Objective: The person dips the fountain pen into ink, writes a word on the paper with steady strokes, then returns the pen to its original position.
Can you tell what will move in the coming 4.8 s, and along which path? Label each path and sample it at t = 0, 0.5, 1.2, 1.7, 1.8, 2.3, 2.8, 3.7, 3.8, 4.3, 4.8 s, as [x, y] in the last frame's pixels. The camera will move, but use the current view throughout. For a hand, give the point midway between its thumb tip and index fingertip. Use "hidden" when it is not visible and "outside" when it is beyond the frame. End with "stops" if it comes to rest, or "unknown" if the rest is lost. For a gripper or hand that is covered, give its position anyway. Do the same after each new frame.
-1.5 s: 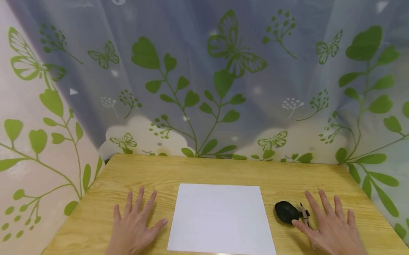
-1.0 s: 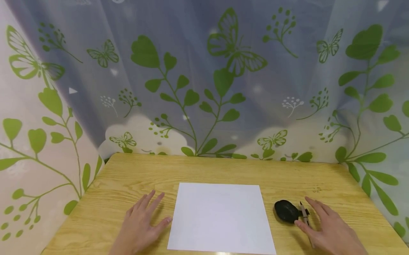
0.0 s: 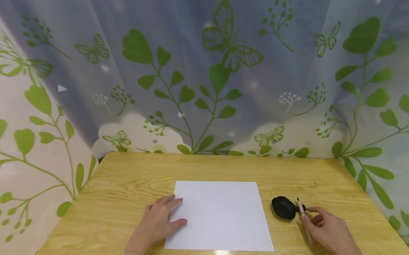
beige fountain pen: [305, 220] [305, 220] [305, 219] [305, 215] [305, 215] [304, 214] [299, 213] [305, 217] [305, 217] [307, 215] [303, 213]
right hand: [298, 207] [298, 214] [297, 215] [298, 211] [298, 210] [294, 203] [291, 204] [292, 204] [292, 205] [290, 205] [288, 205]

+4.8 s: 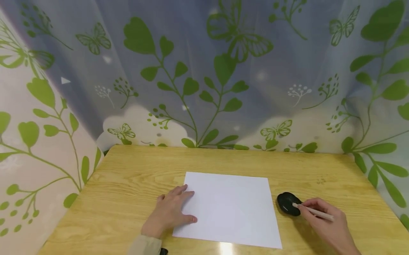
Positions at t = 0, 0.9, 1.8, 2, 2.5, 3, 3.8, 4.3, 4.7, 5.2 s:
beige fountain pen: [311, 211] [307, 208] [307, 208] [307, 208] [307, 208] [306, 207] [298, 205] [283, 203] [270, 201] [255, 199]
right hand: [294, 201] [291, 200] [290, 200] [290, 201] [288, 201] [287, 198] [277, 196] [263, 195] [252, 194] [239, 192]

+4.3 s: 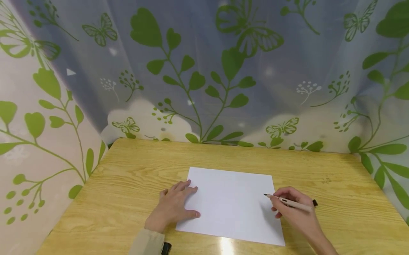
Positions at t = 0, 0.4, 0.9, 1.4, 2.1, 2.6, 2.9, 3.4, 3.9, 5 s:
beige fountain pen: [288, 202] [275, 199] [259, 197] [253, 194] [242, 189] [235, 189] [235, 188] stops
right hand: [268, 193] [256, 191] [243, 190] [238, 188] [229, 185] [223, 185] stops

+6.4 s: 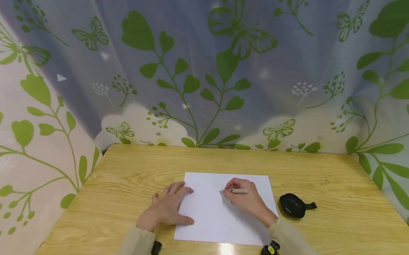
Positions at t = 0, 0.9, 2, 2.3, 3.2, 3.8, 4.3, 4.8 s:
beige fountain pen: [234, 191] [237, 191] [241, 192] [243, 191] [246, 192] [249, 193] [250, 192] [252, 192]
right hand: [224, 189] [226, 189] [230, 189] [231, 190] [234, 190] [237, 189] stops

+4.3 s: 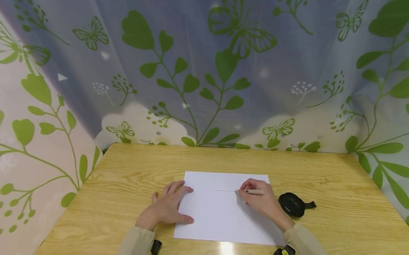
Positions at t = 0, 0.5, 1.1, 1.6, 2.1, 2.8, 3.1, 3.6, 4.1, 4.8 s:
beige fountain pen: [250, 191] [252, 191] [254, 192] [254, 192] [253, 192] [244, 188] [242, 185] stops
right hand: [238, 189] [239, 189] [241, 189] [241, 189] [241, 189] [233, 184] [231, 182] stops

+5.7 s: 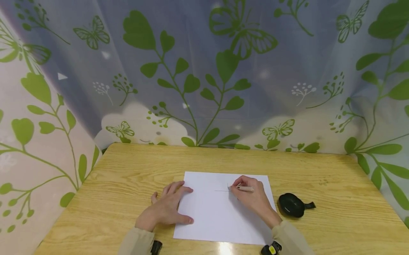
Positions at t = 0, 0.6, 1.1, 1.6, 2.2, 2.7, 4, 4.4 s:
beige fountain pen: [242, 188] [241, 190] [241, 192] [240, 195] [239, 199] [238, 202] [239, 199] [240, 198]
right hand: [230, 185] [231, 187] [231, 189] [230, 191] [229, 194] stops

